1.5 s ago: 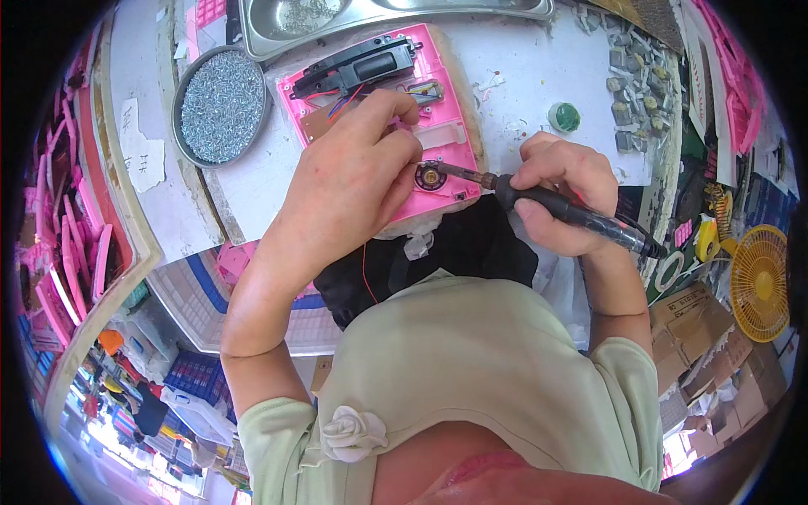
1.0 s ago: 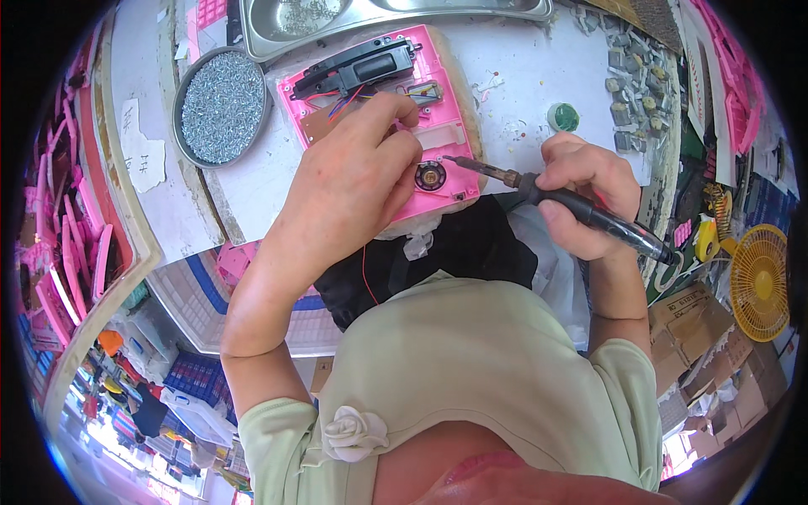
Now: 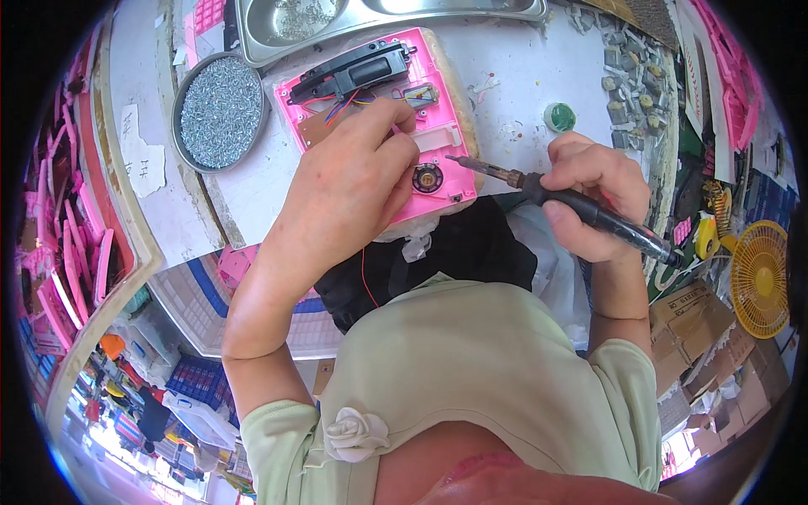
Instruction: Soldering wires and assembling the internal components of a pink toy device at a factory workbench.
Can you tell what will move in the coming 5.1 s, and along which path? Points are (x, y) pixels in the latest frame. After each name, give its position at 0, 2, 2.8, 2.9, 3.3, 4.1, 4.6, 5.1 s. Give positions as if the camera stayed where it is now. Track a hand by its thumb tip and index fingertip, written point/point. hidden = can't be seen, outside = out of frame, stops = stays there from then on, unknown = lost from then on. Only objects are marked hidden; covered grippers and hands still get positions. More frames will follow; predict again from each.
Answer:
black soldering iron: (568, 202) (556, 193) (734, 252) (746, 291) (733, 276) (726, 229) stops
left hand: (402, 170)/(405, 158) (409, 177)/(418, 161) (402, 172)/(403, 162) (397, 170)/(401, 159) (392, 171)/(397, 162) (390, 174)/(408, 152) (390, 175)/(403, 152) (393, 189)/(414, 156)
right hand: (542, 205)/(548, 177) (518, 206)/(518, 180) (731, 249)/(734, 242) (740, 279)/(743, 276) (730, 261)/(730, 260) (453, 174)/(453, 151) (434, 192)/(437, 182) (458, 150)/(457, 125)

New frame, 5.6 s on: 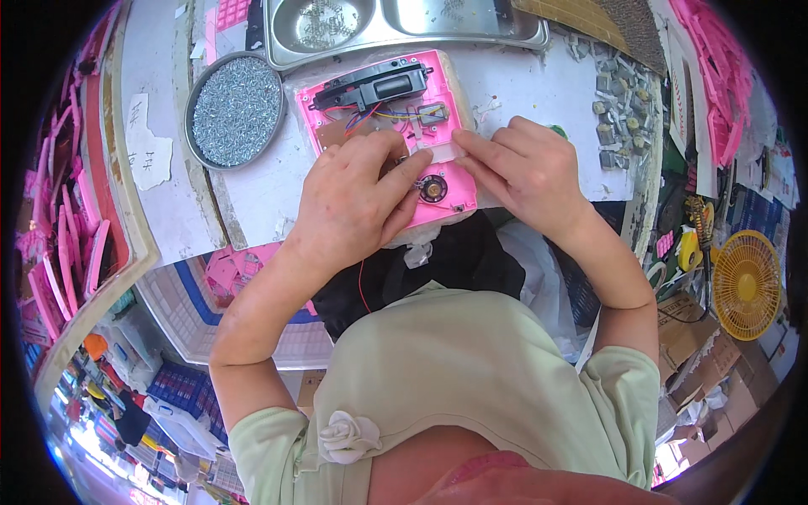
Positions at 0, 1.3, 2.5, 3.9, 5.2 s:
left hand: (404, 193)/(427, 155) (420, 152)/(423, 115) (423, 154)/(430, 117) (415, 107)/(412, 95) (374, 95)/(352, 18)
right hand: (471, 163)/(464, 138) (454, 109)/(465, 105) (461, 110)/(469, 108) (440, 114)/(455, 106) unknown

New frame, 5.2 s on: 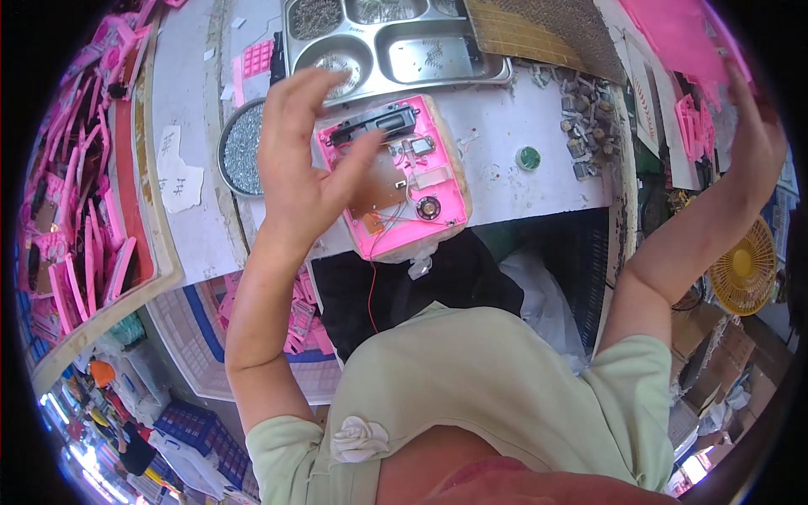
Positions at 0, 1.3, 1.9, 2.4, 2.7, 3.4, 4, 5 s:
pink plastic back cover: (675, 38) (394, 174) stops
left hand: (372, 133)/(353, 77) (357, 184)/(320, 134) (363, 220)/(337, 189) (381, 261)/(345, 191) (266, 179)/(258, 168) (294, 167)/(292, 168) (346, 161)/(329, 160) (397, 96)/(389, 93)

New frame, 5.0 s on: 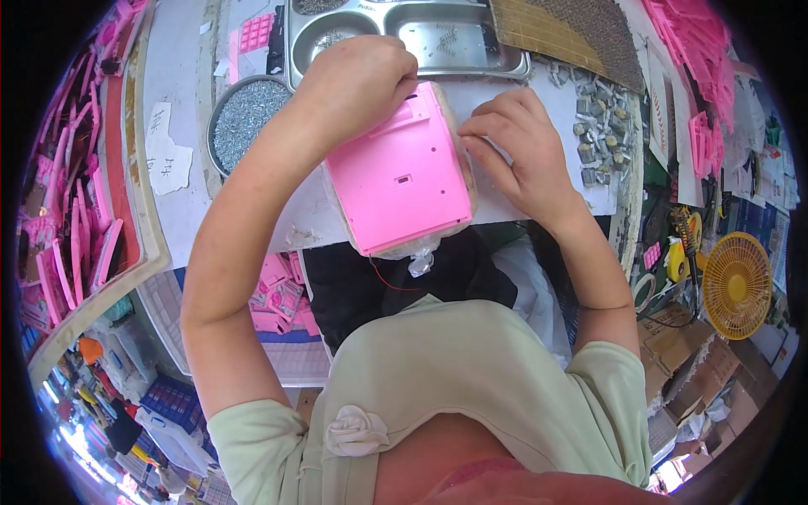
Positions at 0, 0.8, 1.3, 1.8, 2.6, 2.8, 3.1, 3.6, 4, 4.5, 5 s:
gray electric screwdriver: hidden hidden hidden hidden hidden hidden (518, 89) (478, 157) (580, 127) (629, 249) (589, 292)
left hand: (408, 81)/(399, 76) (244, 136)/(241, 135) (422, 189)/(422, 176) (438, 200)/(441, 187) (249, 137)/(241, 136) (256, 129)/(248, 137) (373, 187)/(374, 180) (380, 196)/(370, 182) (264, 123)/(260, 120) (244, 119)/(237, 125) (399, 201)/(387, 205)
right hand: (469, 146)/(469, 132) (465, 150)/(452, 132) (498, 146)/(493, 132) (512, 148)/(510, 134) unknown

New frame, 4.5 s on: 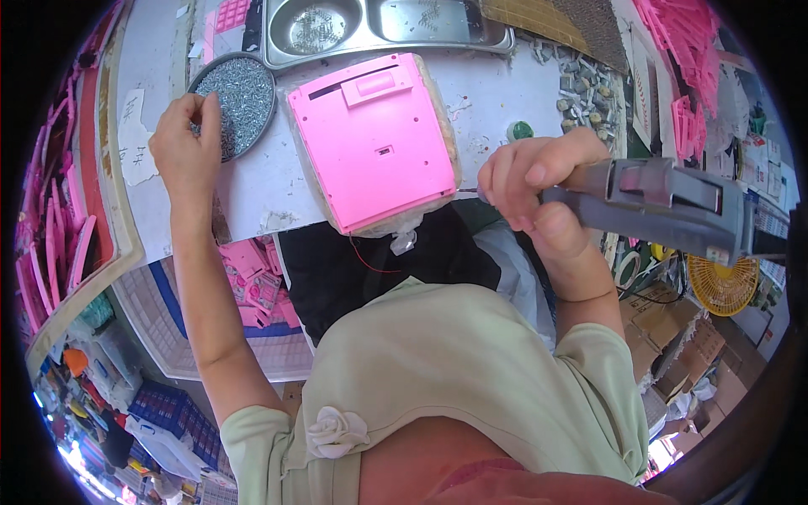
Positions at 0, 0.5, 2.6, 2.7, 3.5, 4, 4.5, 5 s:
gray electric screwdriver: (631, 210) (590, 258) (244, 1) outside (351, 1) outside (214, 43) (218, 123)
left hand: (217, 99)/(210, 106) (379, 176)/(366, 181) (288, 132)/(267, 108) (267, 125)/(250, 106) (256, 125)/(248, 127) (289, 156)/(278, 161) (304, 155)/(294, 152) (258, 129)/(246, 116)
right hand: (551, 228)/(534, 165) (472, 252)/(502, 219) (246, 65)/(220, 47) (254, 46)/(226, 38) (255, 98)/(276, 77) (262, 45)/(260, 37) (208, 88)/(195, 43) (213, 190)/(218, 125)

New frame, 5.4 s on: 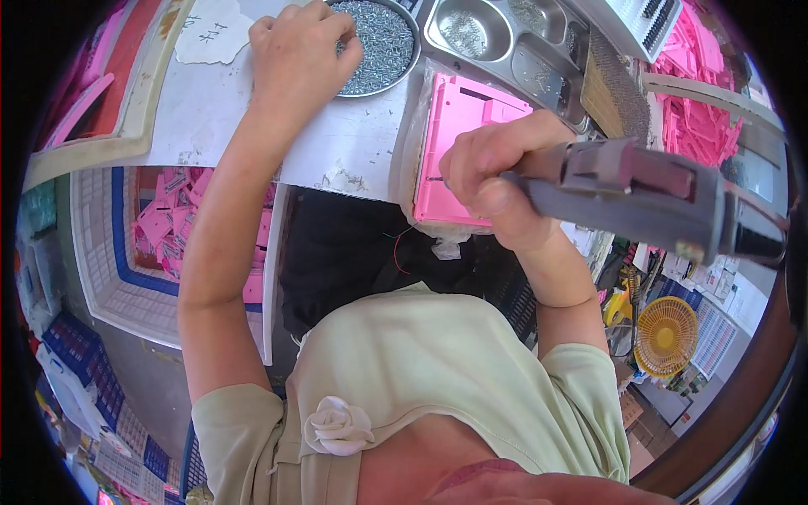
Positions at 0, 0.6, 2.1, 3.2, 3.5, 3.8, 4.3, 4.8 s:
pink toy body with circuit board: (472, 158) (472, 158) (473, 157) (217, 278) hidden hidden hidden hidden
pink plastic back cover: (472, 153) (472, 153) (475, 151) (215, 274) hidden hidden hidden hidden
gray electric screwdriver: (619, 196) (626, 251) (667, 195) (701, 225) (702, 206) (706, 172) (721, 125) hidden
left hand: (347, 43)/(340, 33) (411, 191)/(416, 184) (466, 189)/(492, 171) (196, 283)/(189, 294) (245, 170)/(238, 174) unknown
right hand: (463, 193)/(482, 157) (540, 261)/(539, 186) (594, 136)/(598, 129) (670, 206)/(663, 176) (667, 192)/(659, 151) (668, 171)/(673, 120) (662, 181)/(705, 180) (534, 140)/(486, 122)

